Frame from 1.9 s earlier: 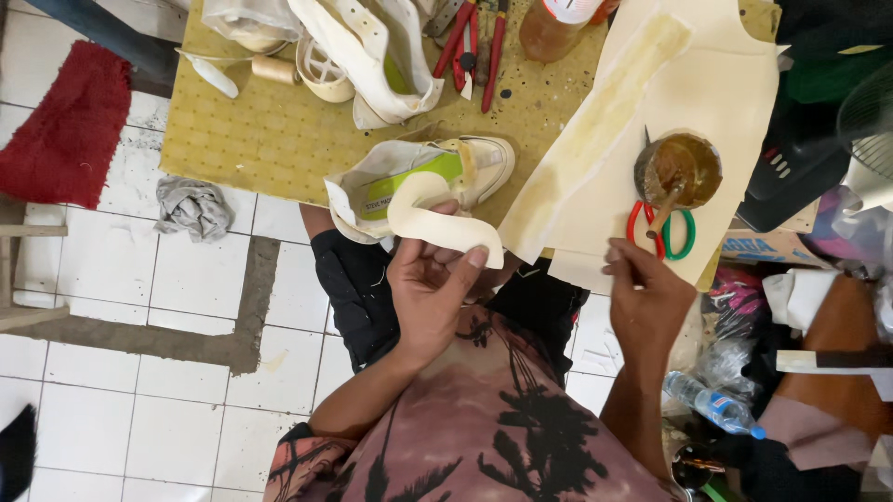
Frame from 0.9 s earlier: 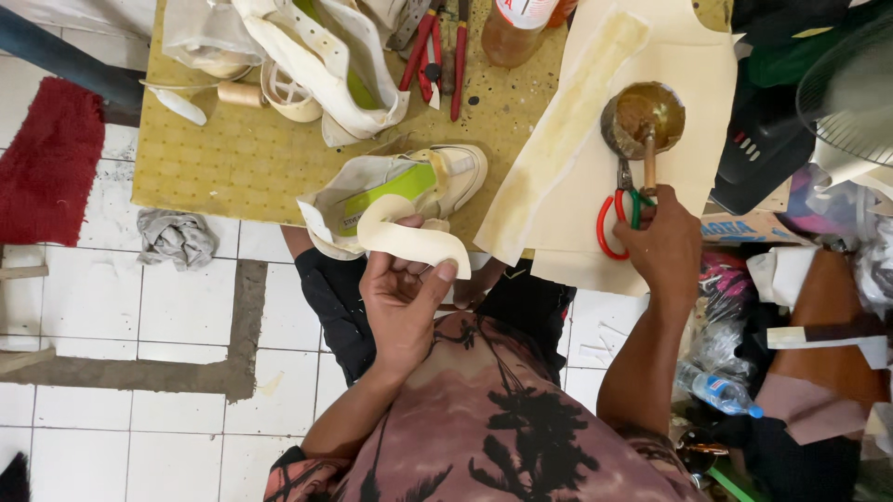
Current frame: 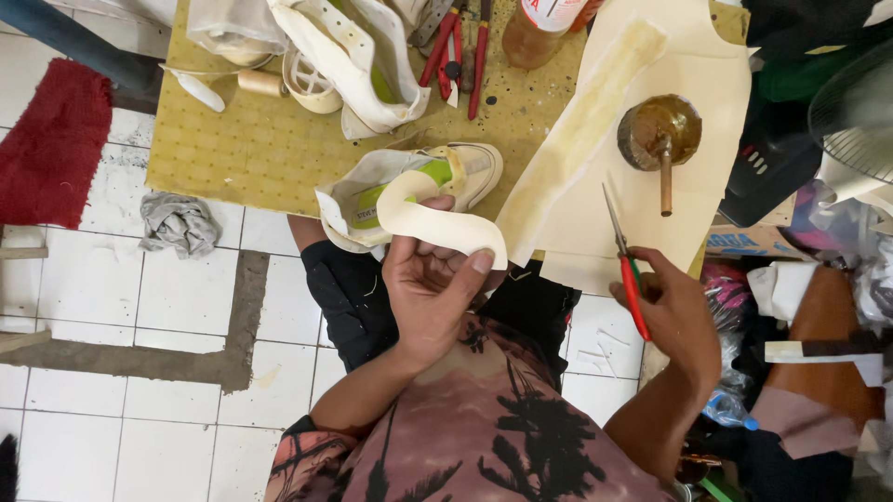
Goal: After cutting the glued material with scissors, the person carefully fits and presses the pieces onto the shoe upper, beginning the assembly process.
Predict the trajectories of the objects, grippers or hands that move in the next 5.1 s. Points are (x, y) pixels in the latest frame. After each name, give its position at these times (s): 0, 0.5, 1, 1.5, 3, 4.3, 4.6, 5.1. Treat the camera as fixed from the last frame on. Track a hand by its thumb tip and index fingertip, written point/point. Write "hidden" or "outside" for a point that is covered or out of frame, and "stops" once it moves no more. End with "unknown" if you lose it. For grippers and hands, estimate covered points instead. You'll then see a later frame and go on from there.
curved cream material strip: (433, 226) (462, 238) (464, 248) (463, 251) (448, 248) stops
scissors with red and green handles: (625, 265) (562, 343) (564, 352) (563, 351) (544, 353) (544, 363) stops
left hand: (486, 264)/(447, 213) (532, 279)/(486, 223) (540, 286)/(486, 237) (542, 291)/(486, 240) (527, 298)/(475, 229) (536, 314)/(497, 239) stops
right hand: (614, 300)/(623, 266) (562, 415)/(515, 319) (558, 422)/(525, 330) (561, 422)/(527, 325) (539, 416)/(521, 331) (546, 423)/(528, 336) stops

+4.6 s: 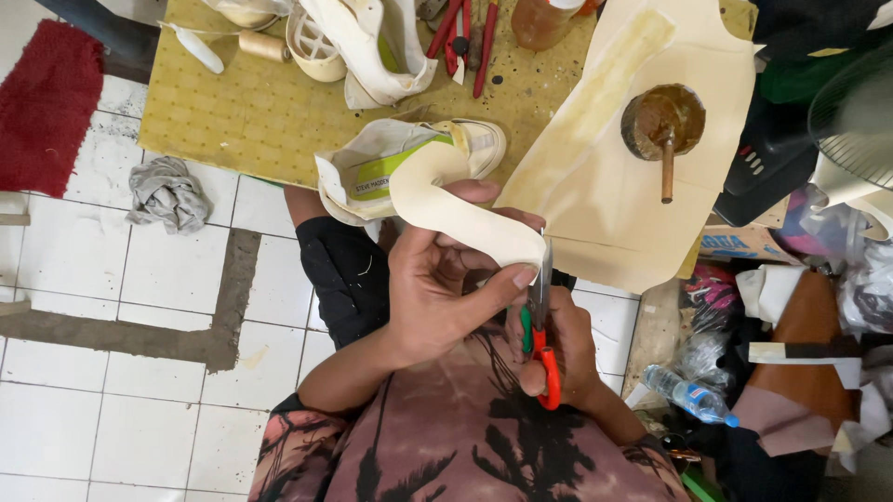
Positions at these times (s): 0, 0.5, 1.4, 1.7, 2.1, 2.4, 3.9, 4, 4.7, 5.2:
curved cream material strip: (452, 216) (448, 213) (439, 207) (431, 206) (431, 197) (460, 214) (463, 212) stops
scissors with red and green handles: (539, 326) (538, 328) (532, 330) (528, 331) (523, 336) stops
left hand: (531, 286)/(495, 204) (528, 287)/(495, 204) (507, 284)/(494, 197) (495, 283)/(487, 208) (498, 263)/(477, 187) (512, 281)/(510, 200) (505, 285)/(521, 209) (500, 288)/(525, 208) (503, 282)/(523, 210) (510, 286)/(530, 207)
right hand: (535, 394)/(516, 314) (532, 393)/(515, 311) (528, 394)/(510, 317) (524, 398)/(509, 317) (535, 405)/(499, 325) (544, 405)/(507, 322) (536, 403)/(509, 329) (534, 403)/(506, 327) (527, 401)/(510, 325) (538, 408)/(498, 333)

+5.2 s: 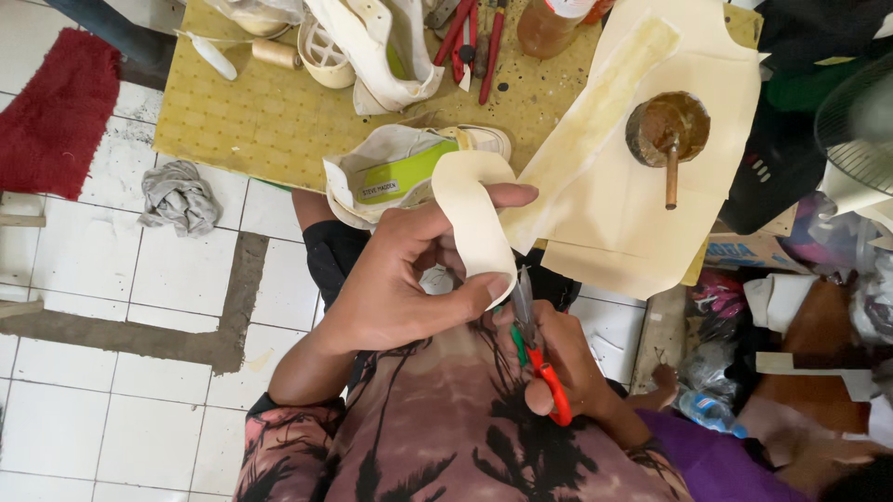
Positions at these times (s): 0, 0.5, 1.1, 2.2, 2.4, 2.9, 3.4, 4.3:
curved cream material strip: (472, 218) (475, 209) (501, 229) (479, 226) (521, 291) (491, 280) (445, 279) (482, 315)
scissors with red and green handles: (530, 343) (548, 342) (552, 345) (577, 312) (595, 277) (601, 286) (548, 279) (542, 291)
left hand: (513, 286)/(533, 209) (524, 289)/(531, 185) (541, 307)/(553, 210) (522, 289)/(526, 206) (518, 338)/(540, 316) (499, 364)/(497, 317) (460, 343)/(455, 345) (477, 343)/(456, 246)
right hand: (540, 409)/(502, 335) (572, 407)/(513, 341) (568, 411)/(541, 357) (606, 398)/(544, 312) (617, 322)/(566, 257) (511, 323)/(522, 254) (490, 297)/(523, 253) (507, 312)/(531, 263)

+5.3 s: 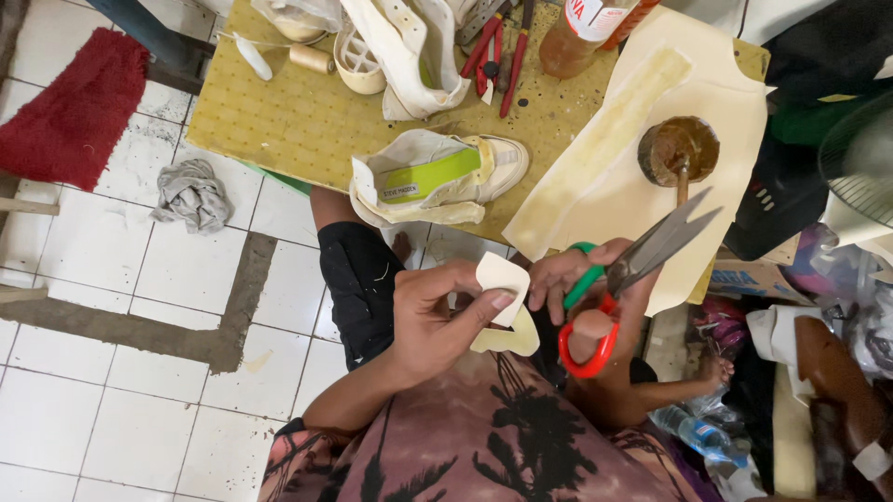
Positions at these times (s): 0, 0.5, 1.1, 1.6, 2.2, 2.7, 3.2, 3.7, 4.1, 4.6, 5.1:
curved cream material strip: (505, 307) (539, 324) (540, 324) (544, 324) (538, 326) (517, 321) (507, 306) (490, 274) (488, 273) (483, 269) (496, 274)
scissors with red and green handles: (611, 283) (551, 286) (560, 291) (565, 295) (561, 309) (548, 329) stops
left hand: (513, 300)/(508, 295) (541, 298)/(533, 285) (544, 295)/(539, 282) (547, 298)/(542, 282) (543, 295)/(540, 278) (520, 286)/(520, 274) (512, 277)/(513, 274) (504, 270)/(505, 270) (509, 270)/(503, 274) (503, 267)/(497, 271) (521, 279)/(512, 287)
right hand: (592, 334)/(599, 258) (505, 343)/(503, 335) (527, 338)/(536, 323) (523, 341)/(533, 326) (527, 339)/(538, 329) (530, 347)/(531, 327) (531, 349)/(528, 333) (520, 344)/(520, 329) (523, 345)/(520, 328) (518, 345)/(509, 323) (523, 354)/(526, 348)

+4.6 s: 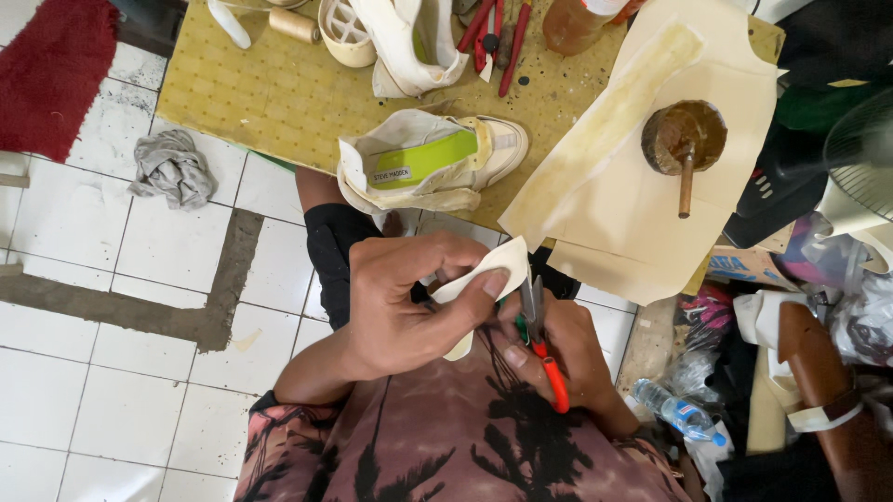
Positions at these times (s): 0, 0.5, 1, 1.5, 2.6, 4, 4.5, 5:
curved cream material strip: (477, 278) (491, 283) (499, 286) (500, 291) (425, 327) (432, 363) (471, 394) (469, 336)
scissors with red and green handles: (537, 340) (538, 340) (543, 337) (546, 339) (649, 233) (647, 223) stops
left hand: (499, 277)/(492, 280) (518, 289)/(508, 297) (526, 292)/(514, 301) (529, 296)/(514, 307) (420, 344)/(414, 329) (396, 348)/(413, 335) (444, 367)/(467, 369) (425, 346)/(443, 334)
right hand: (511, 349)/(503, 325) (517, 360)/(519, 349) (525, 356)/(516, 339) (523, 357)/(526, 348) (646, 267)/(660, 237) (506, 362)/(500, 369) (494, 414)/(475, 328) (485, 346)/(513, 289)

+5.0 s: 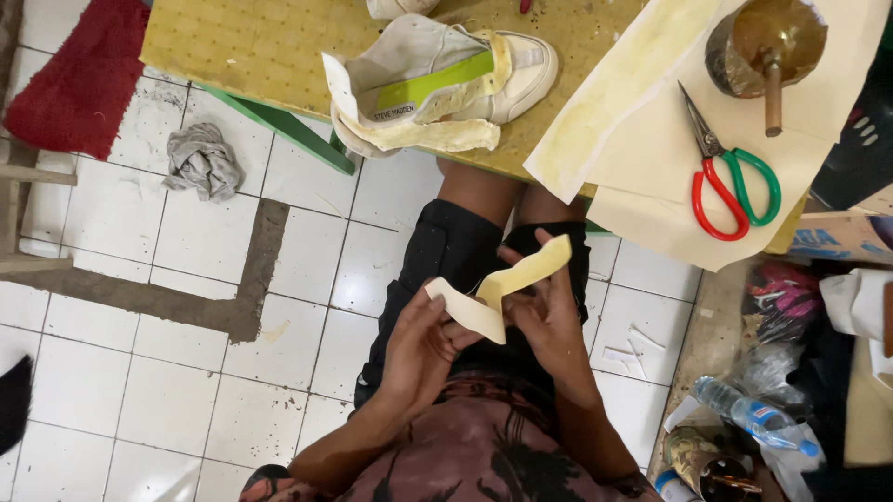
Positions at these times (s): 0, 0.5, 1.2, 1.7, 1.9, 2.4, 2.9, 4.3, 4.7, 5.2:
curved cream material strip: (491, 298) (500, 269) (502, 297) (513, 322) (486, 272) (531, 259) (538, 141) (529, 73) (524, 71) (523, 68)
left hand: (439, 310)/(460, 296) (496, 273)/(501, 270) (461, 266)/(480, 273) (464, 271)/(479, 269) (462, 266)/(471, 261) (495, 261)/(487, 252) (451, 169)/(441, 162) (436, 123)/(420, 116) (432, 124)/(418, 119) (429, 120)/(401, 104)
right hand: (512, 310)/(544, 242) (515, 290)/(499, 276) (543, 342)/(506, 261) (552, 291)/(551, 285) (558, 286)/(555, 267) (558, 269)/(530, 229) (486, 161)/(495, 121) (485, 88)/(483, 40) (481, 89)/(479, 35) (479, 86)/(477, 34)

